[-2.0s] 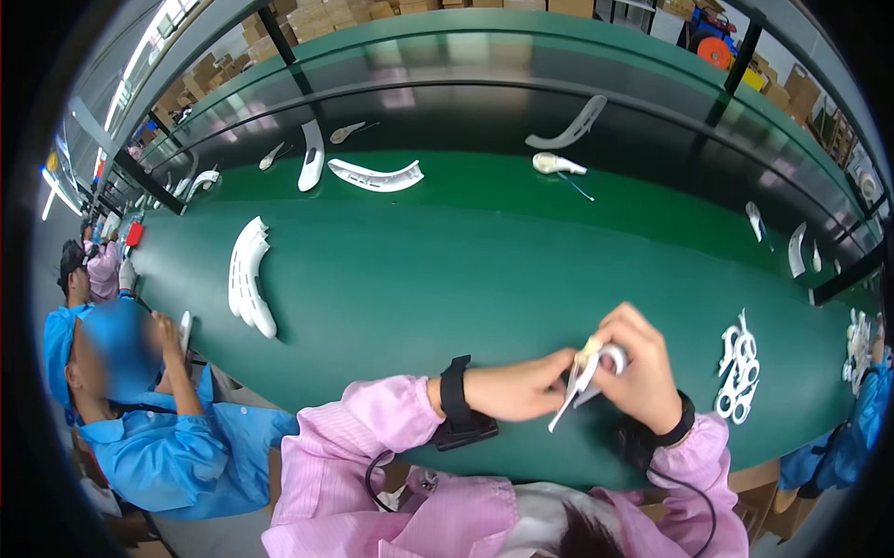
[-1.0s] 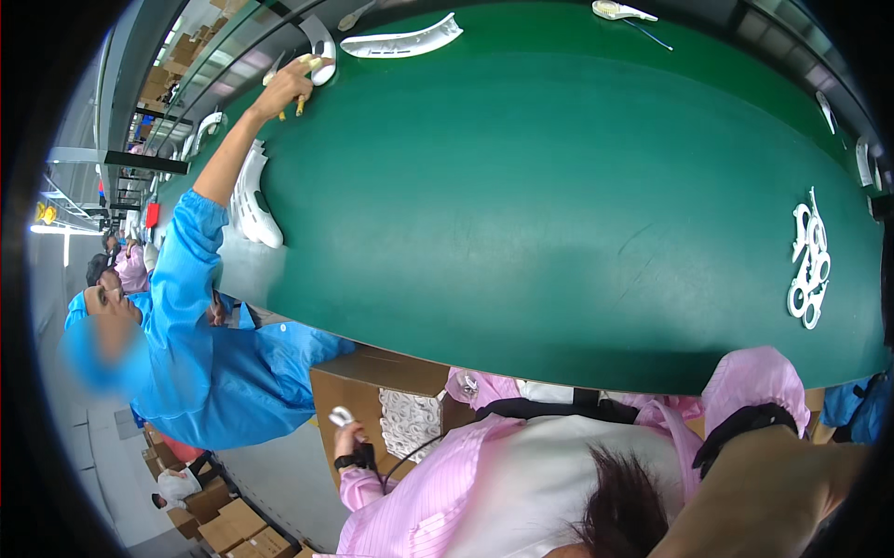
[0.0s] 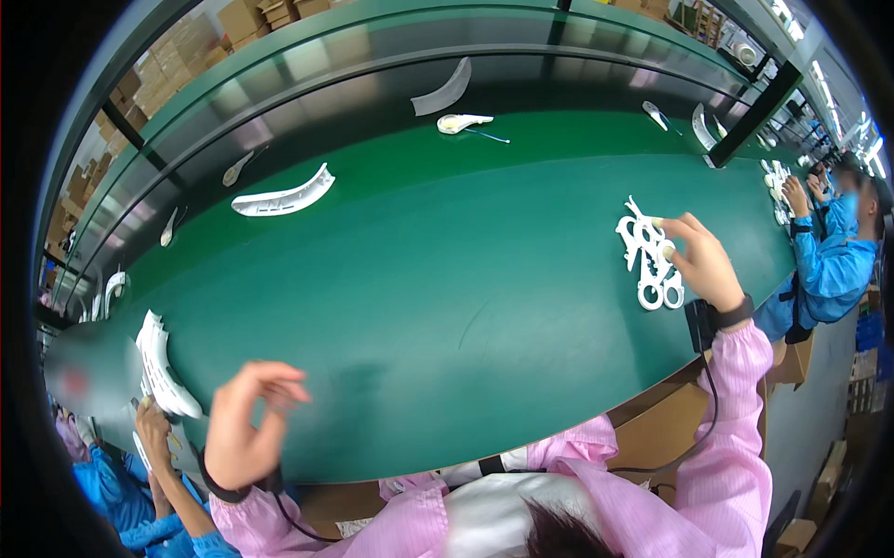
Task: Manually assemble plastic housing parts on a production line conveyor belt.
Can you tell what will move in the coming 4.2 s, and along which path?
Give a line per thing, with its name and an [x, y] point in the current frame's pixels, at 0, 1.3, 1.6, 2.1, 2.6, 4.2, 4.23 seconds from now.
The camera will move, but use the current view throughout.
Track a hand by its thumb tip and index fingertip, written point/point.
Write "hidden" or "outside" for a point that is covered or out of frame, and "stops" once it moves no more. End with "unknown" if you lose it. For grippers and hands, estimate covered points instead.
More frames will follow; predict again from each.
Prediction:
white ring bracket: hidden [425, 283] [425, 283] [425, 286] [452, 243] [384, 290] [386, 293]
white curved housing shell: [286, 198] [286, 198] [286, 198] [277, 182] [372, 299] [392, 334] [393, 336]
left hand: [276, 414]/[294, 392] [273, 263]/[270, 204] [288, 218]/[288, 181] [291, 195]/[286, 186] [355, 333]/[360, 270] [371, 377]/[381, 309] [370, 378]/[382, 312]
right hand: [673, 251]/[662, 224] [464, 256]/[456, 236] [474, 309]/[452, 267] [466, 305]/[455, 288] [506, 271]/[490, 256] [397, 371]/[413, 309] [399, 376]/[414, 311]

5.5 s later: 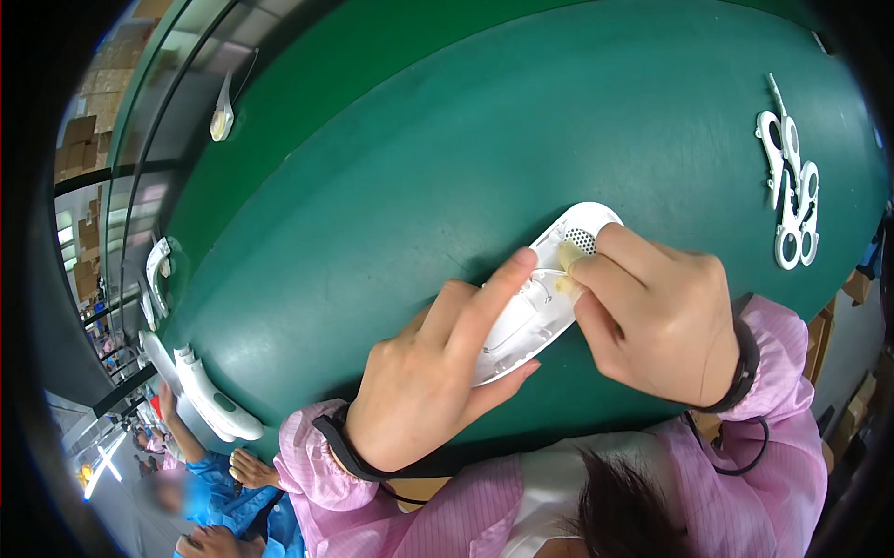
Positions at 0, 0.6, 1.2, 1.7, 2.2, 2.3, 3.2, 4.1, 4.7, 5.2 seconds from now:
white ring bracket: [553, 259] [550, 261] [560, 257] [566, 262] [558, 259] [554, 252] [521, 256] [525, 269] [544, 325] [528, 285]
white curved housing shell: [538, 297] [533, 294] [529, 289] [537, 294] [537, 294] [529, 292] [505, 292] [500, 299] [519, 314] [504, 300]
left hand: [515, 370]/[514, 247] [499, 360]/[525, 264] [499, 359]/[523, 263] [508, 373]/[515, 248] [507, 371]/[520, 258] [502, 363]/[523, 258] [457, 363]/[514, 259] [460, 364]/[497, 265] [518, 408]/[463, 276] [500, 381]/[440, 246]
right hand: [586, 292]/[575, 275] [558, 335]/[569, 265] [586, 315]/[596, 266] [610, 291]/[616, 270] [577, 300]/[583, 257] [551, 334]/[571, 262] [569, 301]/[565, 284] [560, 325]/[566, 275] [585, 335]/[577, 308] [579, 314]/[554, 281]

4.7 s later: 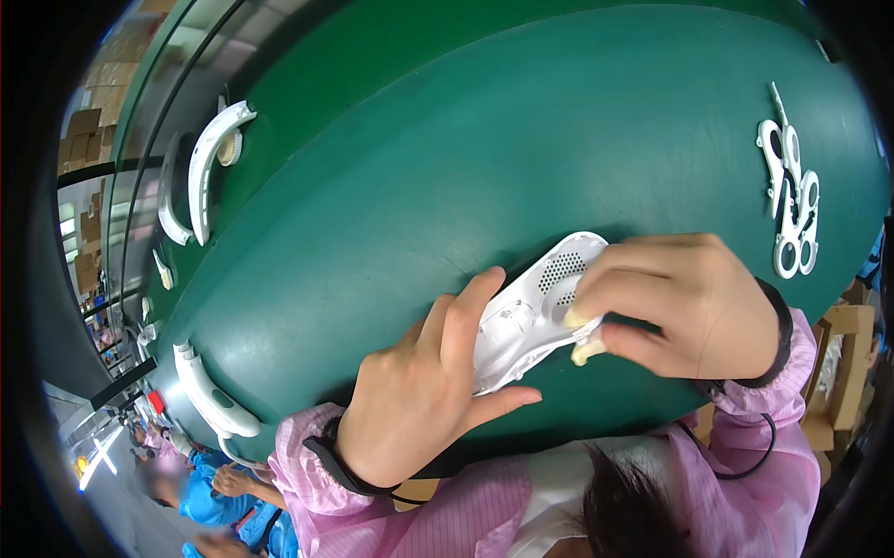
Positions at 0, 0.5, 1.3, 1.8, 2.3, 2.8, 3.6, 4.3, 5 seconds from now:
white ring bracket: [559, 321] [545, 282] [509, 261] [499, 262] [512, 256] [501, 268] [501, 301] hidden hidden
white curved housing shell: [531, 312] [518, 298] [501, 306] [503, 307] [502, 307] [488, 312] [467, 330] outside outside
white curved housing shell: [203, 163] [203, 163] [203, 163] [203, 163] [203, 163] [203, 163] [203, 163] [203, 163] [282, 53]
left hand: [528, 404]/[480, 273] [513, 377]/[459, 243] [495, 382]/[468, 257] [488, 373]/[478, 276] [478, 368]/[489, 278] [471, 370]/[491, 283] [459, 396]/[480, 318] [333, 27]/outside [161, 143]/[179, 119]
right hand: [597, 332]/[591, 305] [591, 312]/[570, 278] [560, 296]/[536, 273] [539, 350]/[539, 292] [563, 311]/[548, 285] [553, 320]/[539, 297] [552, 343]/[576, 338] [729, 546]/[762, 548] [806, 244]/[806, 228]

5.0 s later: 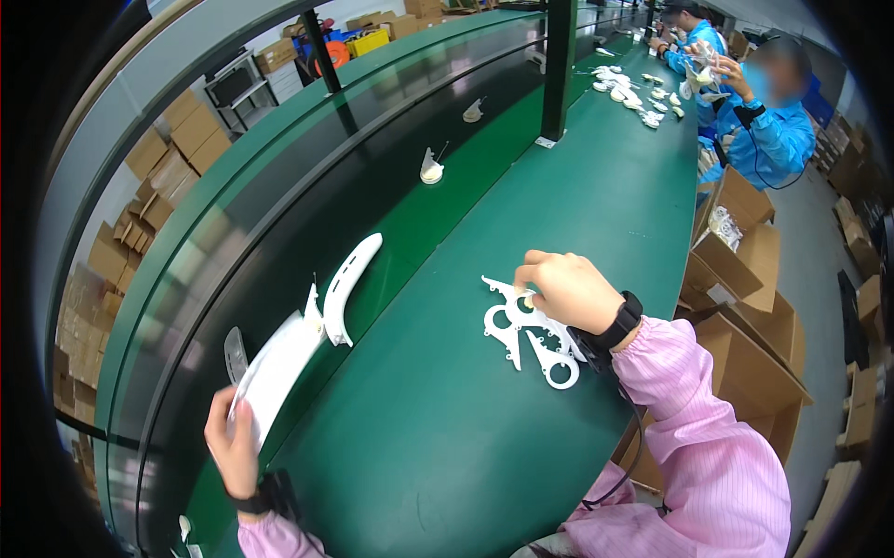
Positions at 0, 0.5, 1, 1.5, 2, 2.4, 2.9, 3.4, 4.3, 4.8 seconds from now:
white curved housing shell: [277, 370] [344, 512] [358, 484] [357, 512] [355, 518] [355, 523] [351, 534] [345, 540] [339, 551] [342, 557]
white ring bracket: [514, 297] [512, 298] [499, 314] [413, 475] [406, 485] [398, 503] [328, 514] [325, 531] [314, 537] [311, 549]
left hand: [242, 403]/[244, 396] [320, 495]/[293, 457] [370, 541]/[373, 506] [343, 554]/[324, 516] outside/[319, 521] outside/[320, 526] outside/[305, 528] outside/[317, 539] outside/[303, 549] outside/[308, 556]
right hand: [539, 295]/[529, 290] [519, 312]/[506, 301] [502, 340]/[491, 319] [467, 476]/[434, 481] [429, 501]/[415, 483] [426, 515]/[405, 500] [354, 514]/[337, 508] [351, 557]/[334, 529] [335, 542]/[318, 539] outside/[314, 551]

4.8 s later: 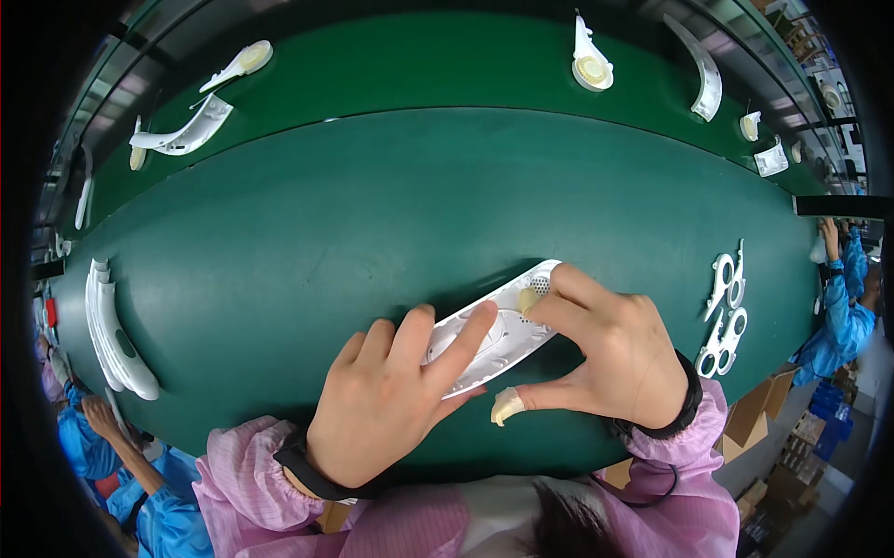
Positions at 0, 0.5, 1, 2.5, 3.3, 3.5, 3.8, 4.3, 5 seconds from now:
white curved housing shell: [489, 335] [474, 331] [451, 253] [299, 222] [248, 305] [239, 311] [249, 330] [230, 340] [195, 344]
white ring bracket: [738, 279] [738, 279] [738, 279] [738, 279] [673, 270] [677, 258] [585, 263] [360, 293] [365, 301]
left hand: [460, 390]/[480, 304] [434, 387]/[460, 307] [387, 314]/[407, 212] [138, 265]/[354, 243] [205, 355]/[180, 277] [209, 372]/[183, 296] [230, 409]/[192, 339] [222, 408]/[186, 344] [200, 396]/[179, 325]
right hand: [511, 389]/[529, 309] [533, 344]/[540, 323] [579, 293]/[604, 227] [419, 465]/[396, 429] [664, 322]/[688, 284] [687, 313]/[698, 273] [546, 337]/[542, 289] [256, 331]/[231, 313] [220, 363]/[214, 323]

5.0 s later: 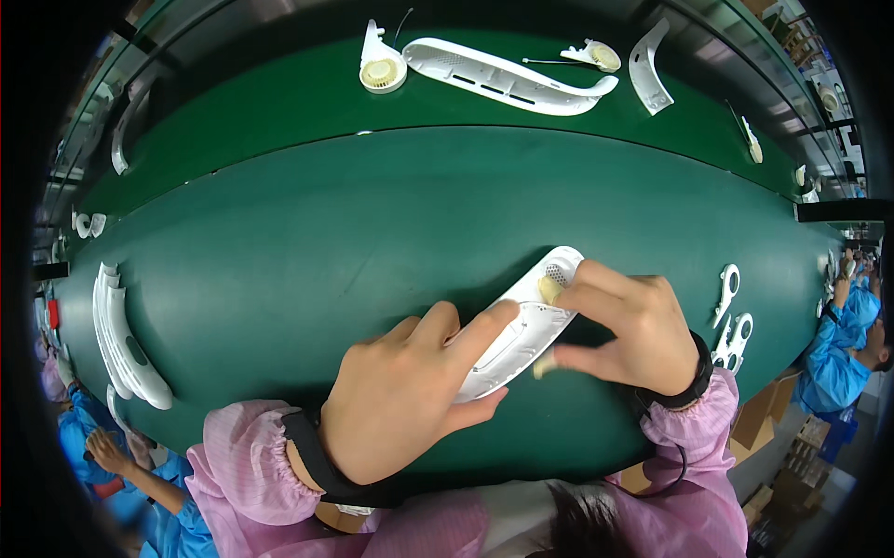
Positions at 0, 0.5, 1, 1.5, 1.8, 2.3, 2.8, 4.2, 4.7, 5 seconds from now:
white curved housing shell: [517, 328] [503, 321] [494, 331] [477, 334] [435, 277] [187, 133] stops
white ring bracket: [539, 290] [535, 288] [531, 306] [521, 334] hidden hidden hidden hidden hidden hidden
white ring bracket: [728, 289] [728, 289] [728, 289] [728, 289] [728, 289] [728, 289] [660, 271] [691, 265] [442, 331] [384, 375]
white curved housing shell: [508, 84] [508, 84] [508, 84] [508, 84] [508, 84] [508, 84] [637, 126] [438, 206] [344, 463] [325, 433]
left hand: [489, 391]/[502, 307] [466, 388]/[481, 309] [449, 391]/[466, 324] [438, 387]/[453, 323] [403, 348]/[392, 267] [339, 118]/[351, 44] [596, 167]/[659, 119] [341, 358]/[298, 311] [306, 490]/[277, 435] [297, 478]/[284, 414]
right hand: [548, 344]/[558, 301] [565, 316]/[559, 301] [565, 319]/[573, 320] [552, 333]/[539, 321] [608, 343]/[613, 319] [720, 330]/[724, 274] [711, 333]/[726, 315] [719, 325]/[732, 316] [458, 437]/[454, 431] [397, 461]/[387, 453]

